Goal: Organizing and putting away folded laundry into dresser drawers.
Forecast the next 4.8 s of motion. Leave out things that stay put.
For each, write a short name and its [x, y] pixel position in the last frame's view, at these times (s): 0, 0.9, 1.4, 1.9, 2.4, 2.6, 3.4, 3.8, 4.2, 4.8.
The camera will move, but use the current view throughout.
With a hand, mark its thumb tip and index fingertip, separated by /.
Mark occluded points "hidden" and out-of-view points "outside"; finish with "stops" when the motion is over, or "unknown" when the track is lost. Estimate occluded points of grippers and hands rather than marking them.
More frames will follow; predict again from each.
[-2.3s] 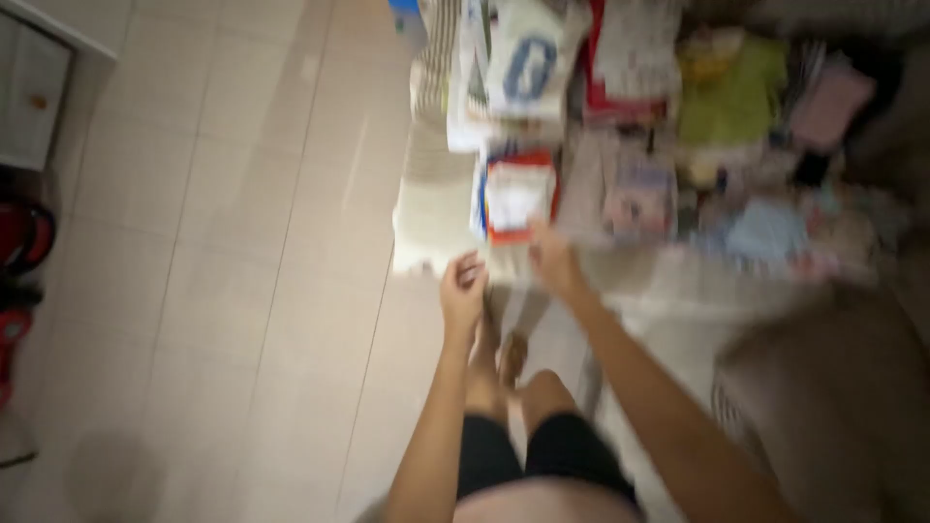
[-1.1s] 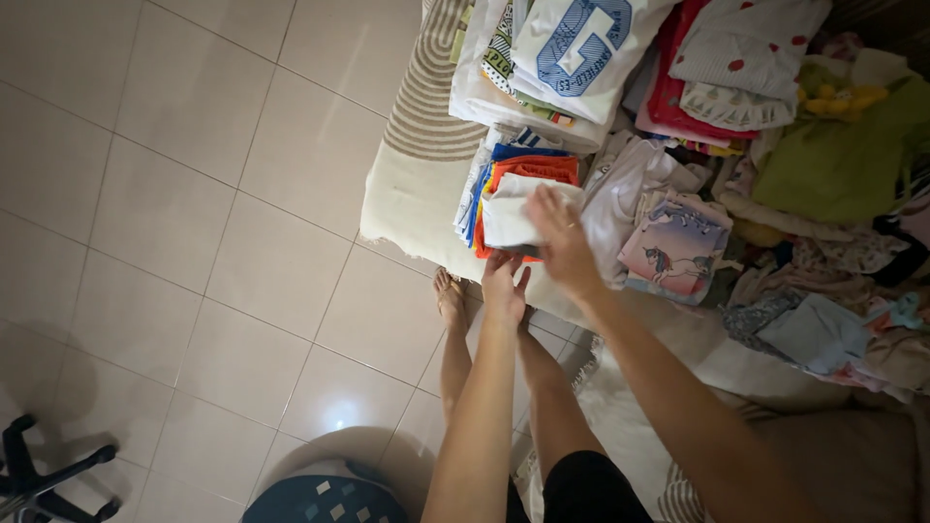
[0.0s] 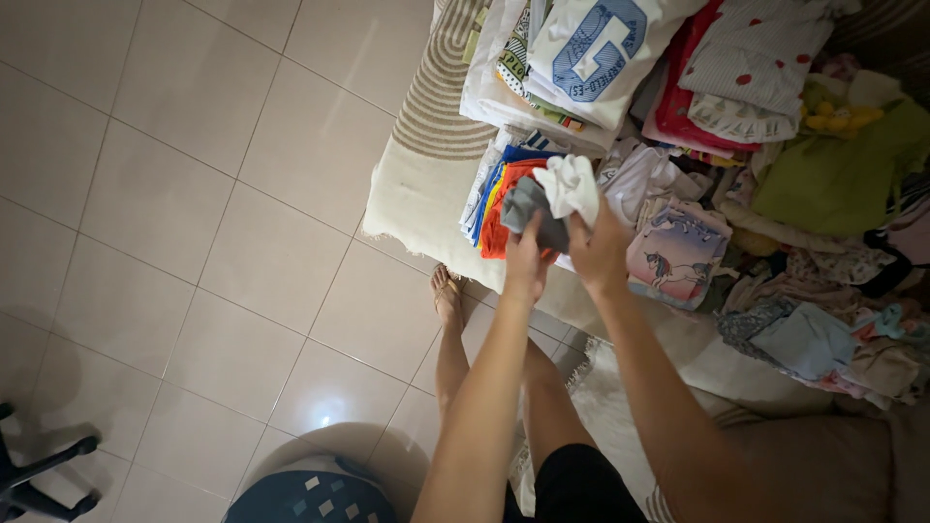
folded white and grey garments: [552, 199] [18, 67] outside outside outside outside outside outside outside outside
left hand: [537, 214]/[537, 208] outside outside outside outside outside outside outside outside outside
right hand: [576, 211]/[585, 184] outside outside outside outside outside outside outside outside outside

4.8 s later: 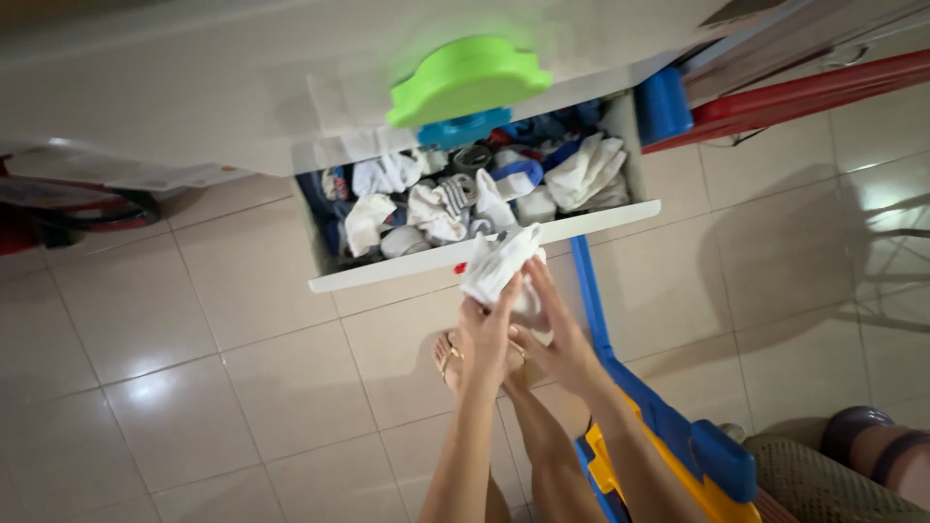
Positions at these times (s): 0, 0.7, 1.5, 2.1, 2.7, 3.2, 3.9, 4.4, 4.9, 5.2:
folded white and grey garments: [504, 269] [634, 290] [635, 278] [659, 282] [689, 254] [701, 217] [566, 154] [588, 159] [588, 159] [582, 145]
left hand: [512, 279]/[504, 269] [570, 178]/[571, 131] [577, 203]/[603, 162] [486, 178]/[496, 157] [556, 169]/[540, 151] [557, 172]/[582, 146] [514, 199]/[535, 172] [465, 187]/[478, 180] [498, 195]/[494, 171] [495, 187]/[494, 172]
right hand: [515, 319]/[540, 258] [614, 309]/[626, 291] [613, 304]/[622, 288] [635, 305]/[644, 289] [657, 277]/[675, 260] [665, 242]/[696, 221] [553, 189]/[572, 177] [529, 201]/[517, 189] [517, 206]/[508, 179] [553, 166]/[553, 157]

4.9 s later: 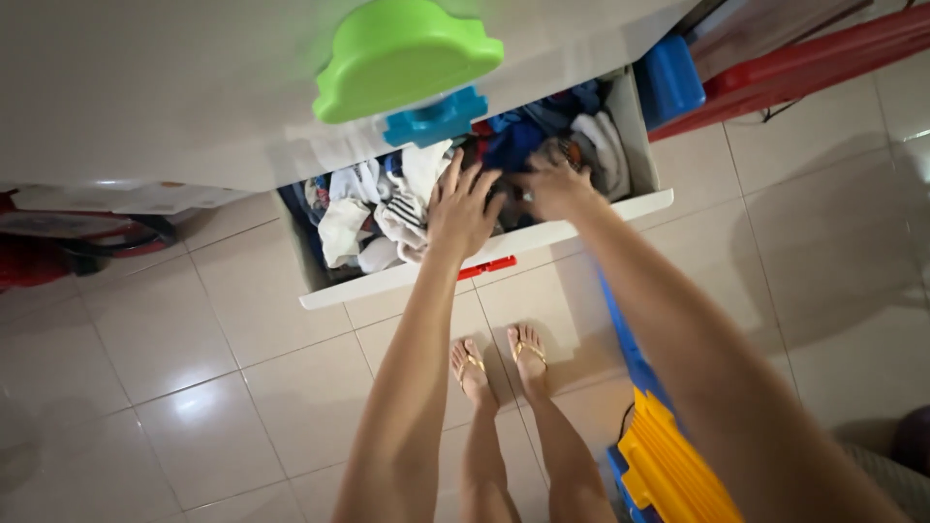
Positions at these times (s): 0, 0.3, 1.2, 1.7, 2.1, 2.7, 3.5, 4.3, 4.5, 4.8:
folded white and grey garments: [599, 150] [589, 136] [666, 244] hidden hidden hidden hidden hidden hidden hidden
left hand: [499, 197]/[493, 171] [493, 188]/[492, 172] [645, 493]/[668, 462] outside outside outside outside outside outside outside
right hand: [523, 207]/[512, 180] [561, 162]/[562, 152] outside/[828, 521] outside outside outside outside outside outside outside

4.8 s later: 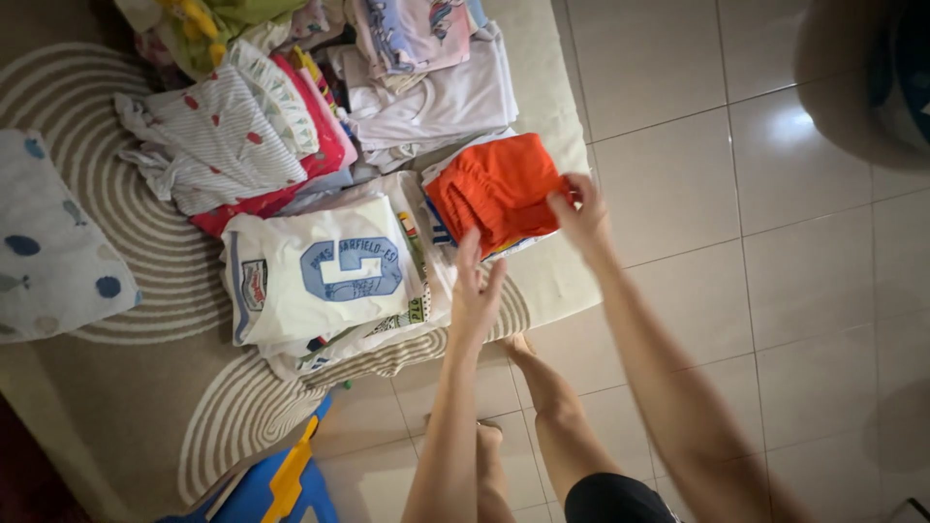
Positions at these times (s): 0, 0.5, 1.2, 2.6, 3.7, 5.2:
orange shorts: [498, 189] [501, 229] [540, 385] [569, 333] [531, 302] [498, 271]
blue shorts with yellow stripes: [440, 230] [440, 230] [440, 230] [440, 230] [491, 223] [514, 322]
left hand: [502, 258]/[470, 228] [504, 284]/[479, 264] [540, 387]/[506, 364] [548, 335]/[538, 317] [527, 301]/[510, 291] [523, 312]/[512, 303]
right hand: [553, 195]/[566, 176] [541, 232]/[548, 213] [574, 383]/[563, 349] [585, 336]/[584, 298] [507, 204]/[543, 153] [525, 195]/[545, 179]

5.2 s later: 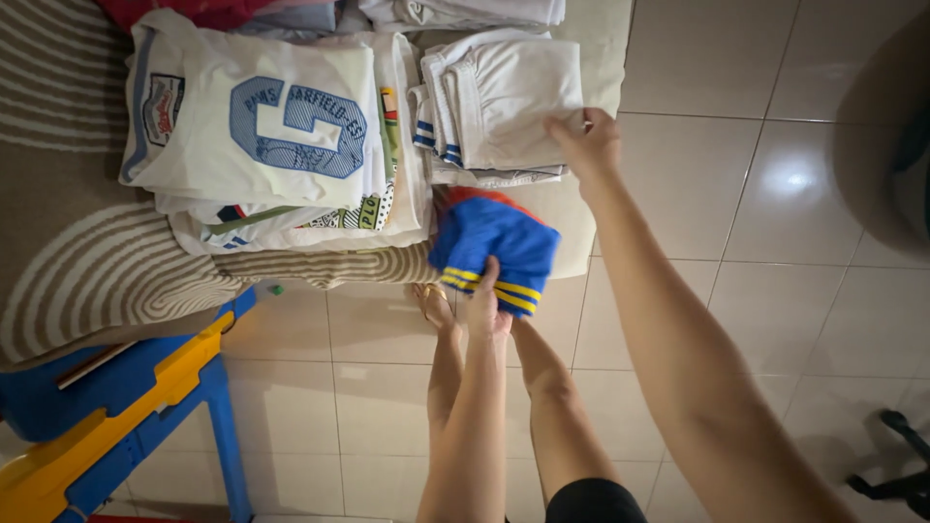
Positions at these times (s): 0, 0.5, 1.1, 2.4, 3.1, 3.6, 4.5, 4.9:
blue shorts with yellow stripes: [494, 251] [486, 251] [480, 277] stops
white shorts with blue trim: [511, 102] [479, 67] [539, 146] [653, 215] [574, 277] [568, 295] [493, 308] [566, 311]
white shorts with Italia crest: [426, 116] [426, 116] [426, 116] [522, 295] [524, 273] [552, 294] [440, 262] [490, 281]
left hand: [497, 259]/[486, 249] [484, 264]/[441, 263] [483, 246]/[473, 232] [432, 287]/[482, 258] [535, 293]/[522, 258] [594, 327]/[567, 299] [434, 327]/[460, 295] [507, 308]/[498, 275]
right hand: [546, 121]/[573, 112] [506, 38]/[505, 25] [553, 196]/[561, 168] [706, 227]/[692, 209] [532, 364]/[534, 309] [581, 355]/[604, 299] [511, 336]/[502, 313] [568, 356]/[562, 321]

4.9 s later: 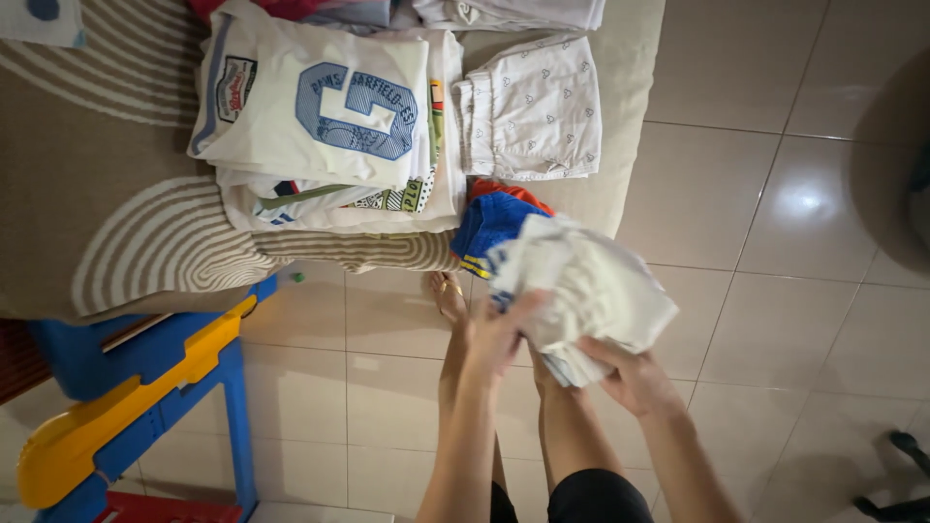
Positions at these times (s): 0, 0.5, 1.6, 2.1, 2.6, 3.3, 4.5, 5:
white shorts with blue trim: [589, 298] [668, 323] [520, 252] [673, 244] [822, 99] [622, 83] [558, 105] [558, 105]
white shorts with Italia crest: [523, 261] [613, 332] [481, 197] hidden hidden hidden [500, 85] [500, 85]
white patterned shorts: [529, 109] [529, 109] [529, 109] [529, 109] [523, 101] [453, 193] [514, 258] [514, 243]
teal cartoon print shorts: hidden hidden hidden hidden hidden [550, 187] [689, 128] [706, 124]
left hand: [534, 292]/[524, 262] [513, 280]/[502, 290] [497, 289]/[493, 278] [540, 276]/[546, 275] [539, 116]/[543, 104] [462, 240]/[479, 207] [508, 287]/[512, 272] [504, 268]/[499, 265]
right hand: [589, 341]/[583, 309] [664, 356]/[657, 336] [526, 260]/[541, 256] [689, 286]/[681, 273] [840, 129]/[826, 123] [636, 108]/[621, 94] [722, 142]/[701, 105] [743, 132]/[736, 101]

